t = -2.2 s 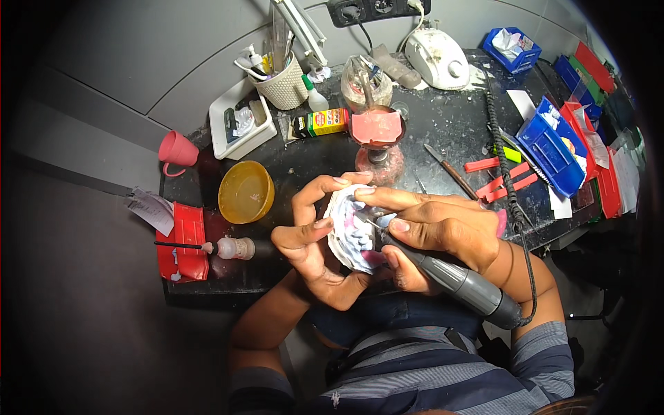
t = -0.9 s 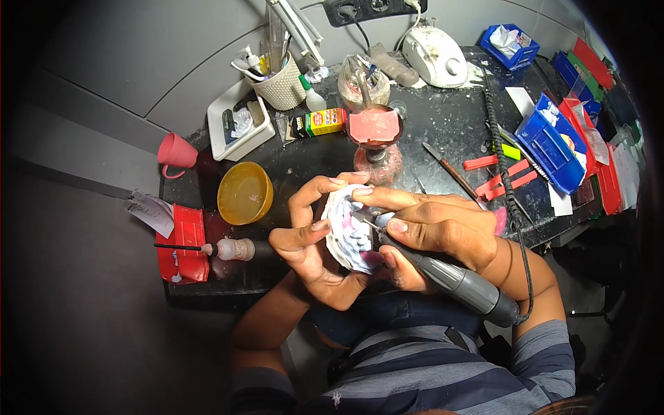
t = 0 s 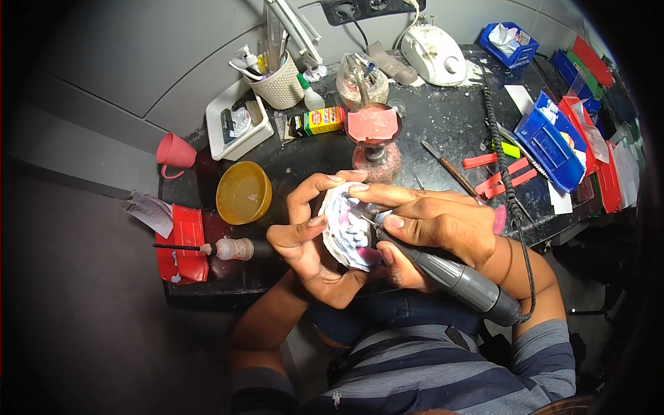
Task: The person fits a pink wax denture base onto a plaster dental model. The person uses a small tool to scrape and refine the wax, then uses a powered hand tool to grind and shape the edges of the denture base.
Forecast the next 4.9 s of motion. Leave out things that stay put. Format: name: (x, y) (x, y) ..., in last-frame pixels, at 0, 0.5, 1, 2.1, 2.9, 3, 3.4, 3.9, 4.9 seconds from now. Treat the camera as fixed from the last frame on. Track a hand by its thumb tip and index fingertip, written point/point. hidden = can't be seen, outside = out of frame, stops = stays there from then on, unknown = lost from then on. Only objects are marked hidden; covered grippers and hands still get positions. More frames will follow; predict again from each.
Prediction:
white plaster dental model on a metal hinge: (345, 227) (346, 227) (346, 227) (346, 226) (315, 201) (314, 200) (326, 217) (332, 224) (327, 244)
pink U-shaped denture base: (355, 236) (356, 236) (355, 235) (356, 234) (320, 192) (320, 192) (336, 214) (342, 222) (335, 249)
gray corded rotary handpiece: (449, 273) (451, 273) (448, 271) (450, 270) (486, 87) (474, 93) (449, 115) stops
thin flat steel scraping tool: (419, 184) (419, 184) (419, 184) (419, 184) (419, 184) (419, 184) (419, 184) (419, 184) (426, 204)
left hand: (386, 258)/(315, 226) (386, 265)/(316, 225) (387, 271)/(321, 225) (388, 266)/(324, 224) (322, 247)/(284, 165) (309, 246)/(286, 163) (285, 253)/(319, 171) (290, 260)/(329, 176) (264, 255)/(349, 204)
right hand: (384, 246)/(391, 221) (383, 246)/(392, 221) (383, 244)/(391, 218) (384, 241)/(387, 212) (461, 101)/(472, 113) (462, 106)/(481, 122) (439, 134)/(467, 126) (468, 142)/(486, 135) (450, 209)/(452, 201)

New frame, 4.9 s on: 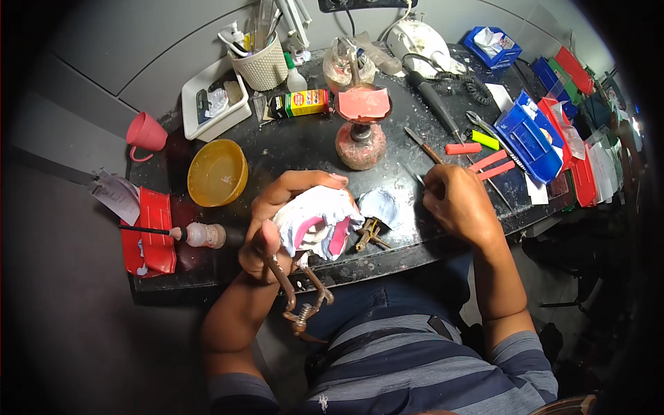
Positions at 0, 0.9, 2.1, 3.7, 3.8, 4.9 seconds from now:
white plaster dental model on a metal hinge: (316, 221) (315, 227) (322, 222) (326, 223) (326, 223) (343, 243)
pink U-shaped denture base: (326, 227) (317, 238) (327, 230) (318, 221) (318, 221) (344, 261)
thin flat steel scraping tool: (421, 181) (387, 212) (389, 202) (383, 258) (383, 258) (491, 212)
left hand: (248, 231)/(336, 183) (236, 208)/(345, 197) (273, 196)/(346, 193) (360, 285)/(300, 196) (360, 284)/(300, 196) (324, 306)/(360, 189)
right hand: (432, 196)/(433, 188) (389, 224)/(392, 202) (391, 212)/(395, 196) (374, 265)/(364, 248) (374, 264)/(363, 247) (479, 210)/(457, 197)

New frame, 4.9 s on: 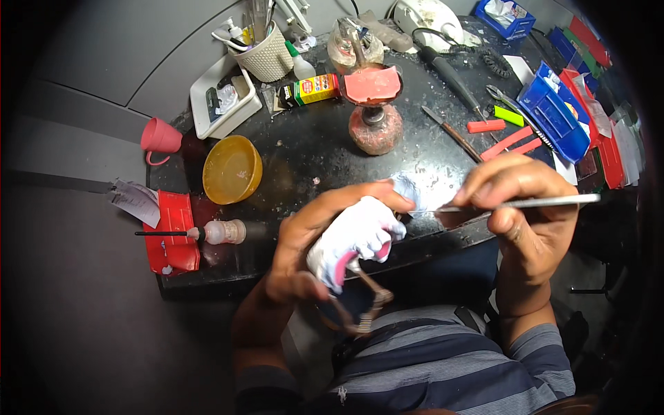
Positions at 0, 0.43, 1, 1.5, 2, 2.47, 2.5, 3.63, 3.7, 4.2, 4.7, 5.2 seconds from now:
white plaster dental model on a metal hinge: (353, 239) (328, 213) (321, 215) (323, 206) (334, 194) (398, 272) (401, 276) (403, 289) (404, 290) (405, 292) (406, 300) (405, 299)
pink U-shaped denture base: (355, 258) (326, 226) (320, 229) (323, 214) (343, 179) (416, 267) (419, 271) (420, 273) (420, 274) (416, 276) (418, 284) (416, 285)
thin flat steel scraping tool: (514, 203) (449, 257) (442, 271) (439, 253) (458, 171) (444, 187) stops
left hand: (332, 307)/(371, 179) (254, 230)/(362, 167) (234, 238)/(347, 168) (259, 212)/(352, 163) (272, 169)/(356, 140) (350, 224)/(425, 236) (353, 226)/(427, 238) (349, 231)/(422, 245) (350, 236)/(422, 249) (359, 234)/(431, 254) (358, 244)/(431, 264) (355, 244)/(427, 265)
right hand: (500, 202)/(476, 184) (411, 252)/(409, 224) (395, 258)/(397, 237) (406, 243)/(398, 222) (453, 186)/(470, 201) (459, 225)/(474, 204) (453, 251)/(465, 228) (437, 322)/(438, 313) (435, 321)/(434, 310) (437, 311)/(434, 299) (436, 316)/(435, 304) (440, 315)/(435, 305)

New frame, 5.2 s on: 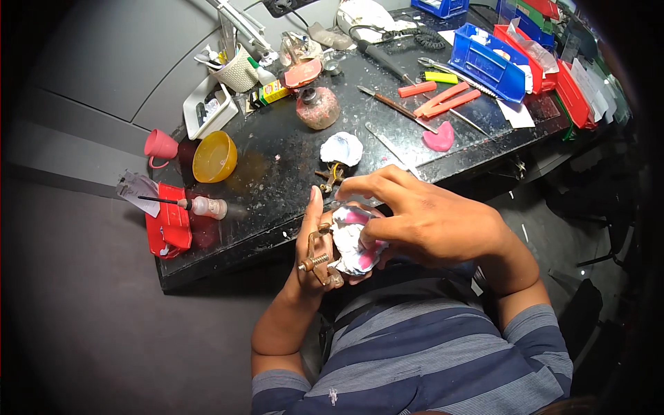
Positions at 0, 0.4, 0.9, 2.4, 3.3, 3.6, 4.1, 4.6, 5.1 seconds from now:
white plaster dental model on a metal hinge: (356, 241) (363, 254) (365, 267) (366, 276) (359, 254) (354, 244) (352, 245) (367, 276) (373, 298)
pink U-shaped denture base: (364, 226) (371, 240) (374, 264) (372, 294) (374, 251) (366, 241) (363, 240) (364, 280) (373, 300)
left hand: (302, 191)/(372, 208) (325, 193)/(391, 225) (336, 201)/(394, 236) (335, 202)/(400, 242) (294, 203)/(378, 222) (291, 219)/(373, 218) (279, 226)/(362, 216) (342, 271)/(371, 247) (376, 306)/(364, 287)
right hand: (389, 250)/(379, 237) (395, 258)/(382, 245) (396, 268)/(386, 251) (403, 276)/(386, 255) (389, 242)/(387, 219) (375, 244)/(375, 223) (375, 240)/(370, 222) (385, 280)/(369, 263) (393, 303)/(377, 288)

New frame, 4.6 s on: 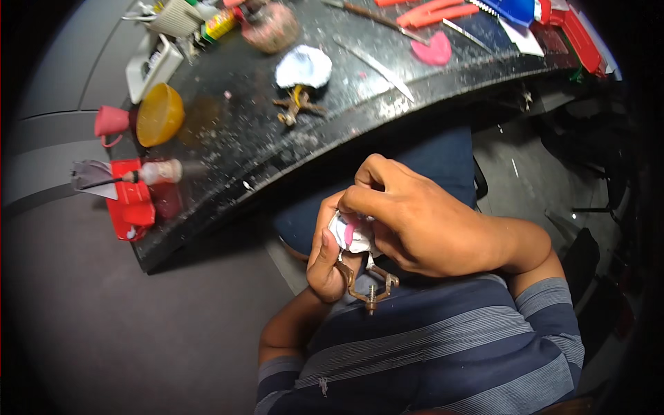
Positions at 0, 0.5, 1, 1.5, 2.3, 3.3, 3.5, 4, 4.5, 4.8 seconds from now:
white plaster dental model on a metal hinge: (353, 230) (362, 254) (363, 254) (359, 249) (225, 157) (208, 134) stops
pink U-shaped denture base: (351, 232) (364, 255) (364, 255) (362, 257) (412, 206) (381, 215) (403, 213) (167, 344) (310, 144) (317, 128)
left hand: (320, 224)/(356, 187) (369, 261)/(352, 239) (368, 260)/(354, 245) (368, 258)/(350, 243) (205, 166)/(199, 153) (415, 233)/(369, 162) (396, 208)/(378, 169) (210, 359)/(151, 276) (333, 151)/(310, 119) (333, 134)/(312, 111)
right hand: (377, 230)/(354, 211) (390, 257)/(368, 240) (396, 257)/(368, 240) (391, 257)/(365, 237) (431, 201)/(417, 182) (398, 199)/(384, 181) (505, 182)/(494, 159) unknown

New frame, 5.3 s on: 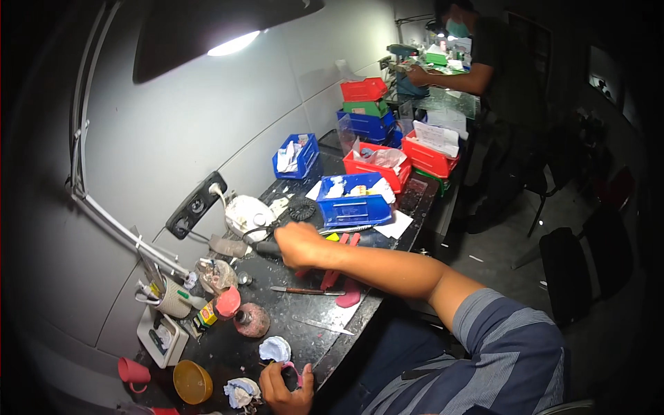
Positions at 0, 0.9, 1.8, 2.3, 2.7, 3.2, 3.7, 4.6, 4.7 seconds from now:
pink U-shaped denture base: (293, 371) (260, 336) (264, 340) (265, 339) (265, 339) (267, 340) (268, 344) (276, 327) (275, 327)
gray corded rotary handpiece: (272, 250) (270, 241) (266, 320) (268, 320) (267, 321) (267, 323) (270, 319) (268, 302) (265, 302)
left hand: (301, 368)/(281, 366) (260, 335)/(237, 320) (272, 345)/(246, 327) (273, 344)/(247, 328) (273, 345)/(249, 329) (272, 346)/(250, 328) (285, 349)/(252, 330) (291, 342)/(249, 323) (293, 342)/(251, 324)
right hand: (288, 252)/(288, 246) (256, 240)/(251, 243) (276, 353)/(281, 320) (275, 351)/(283, 320) (275, 351)/(281, 321) (275, 352)/(281, 324) (287, 357)/(281, 322) (269, 322)/(279, 318) (267, 319)/(277, 318)

